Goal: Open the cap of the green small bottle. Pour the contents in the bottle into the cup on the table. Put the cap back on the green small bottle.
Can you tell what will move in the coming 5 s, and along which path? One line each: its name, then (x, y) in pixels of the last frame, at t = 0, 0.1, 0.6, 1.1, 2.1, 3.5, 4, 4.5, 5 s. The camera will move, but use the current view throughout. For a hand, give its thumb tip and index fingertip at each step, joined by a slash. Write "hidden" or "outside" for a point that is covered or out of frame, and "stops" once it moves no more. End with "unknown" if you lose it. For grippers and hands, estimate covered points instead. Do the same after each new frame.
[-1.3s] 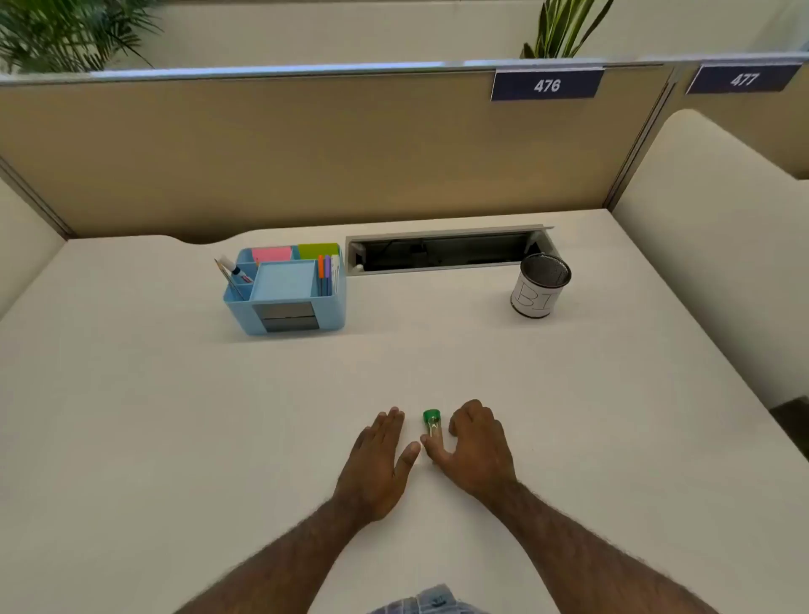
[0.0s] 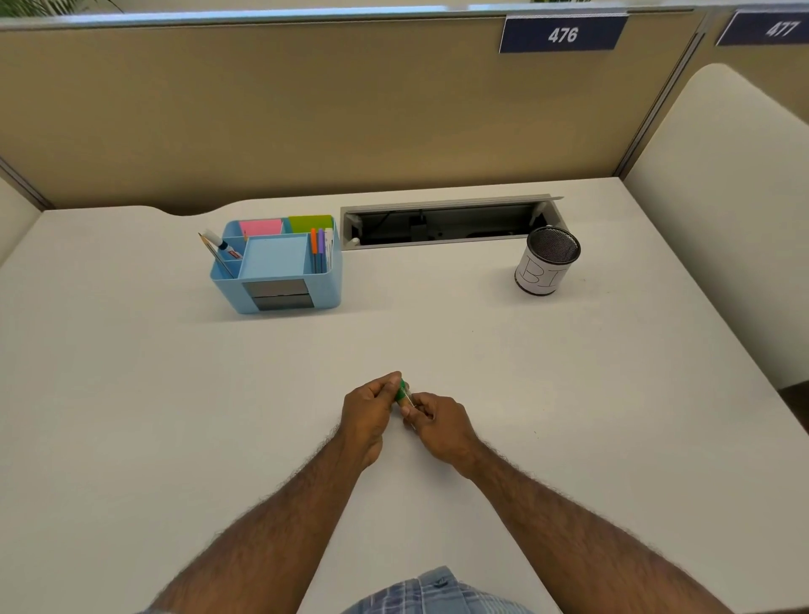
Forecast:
small clear bottle: (410, 403) (409, 403) (410, 402) (410, 404) (494, 280) (560, 247) (542, 235) (456, 328) (409, 369)
green bottle cap: (402, 390) (401, 390) (403, 390) (402, 389) (375, 365) stops
left hand: (397, 381)/(401, 378) (396, 384)/(399, 377) (398, 379)/(399, 376) (397, 378)/(397, 376) (373, 353)/(382, 363) (375, 355)/(383, 365) (376, 355)/(384, 365) (379, 354)/(385, 362) (376, 355)/(380, 360)
right hand: (405, 405)/(407, 420) (405, 406)/(407, 420) (405, 405)/(410, 421) (405, 405)/(407, 421) (494, 292)/(503, 271) (572, 248)/(571, 239) (544, 238)/(548, 239) (459, 335)/(458, 325) (413, 377)/(413, 363)

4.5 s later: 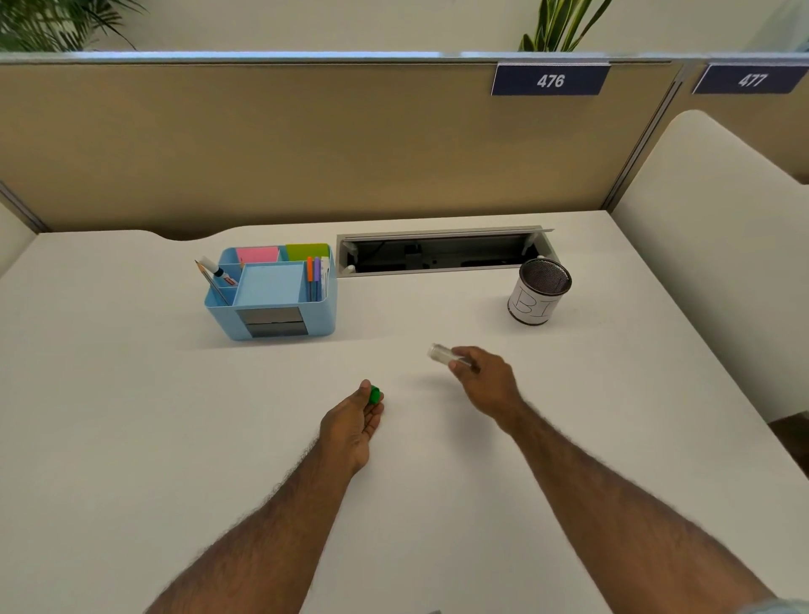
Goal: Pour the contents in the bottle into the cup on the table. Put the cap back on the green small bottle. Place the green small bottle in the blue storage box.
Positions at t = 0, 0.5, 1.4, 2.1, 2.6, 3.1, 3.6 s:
small clear bottle: (450, 358) (402, 400) (399, 405) (389, 395) (370, 392) (295, 279) (262, 281)
green bottle cap: (375, 395) (374, 394) (379, 397) (382, 385) (372, 363) (316, 276) (287, 280)
left hand: (372, 384)/(378, 392) (369, 385)/(373, 389) (371, 389)/(375, 390) (376, 377)/(379, 374) (355, 348)/(348, 345) (292, 325)/(259, 291) (295, 331)/(256, 293)
right hand: (453, 366)/(452, 355) (406, 407)/(406, 393) (391, 408)/(395, 394) (390, 402)/(383, 405) (362, 380)/(372, 366) (303, 291)/(312, 271) (274, 282)/(283, 270)

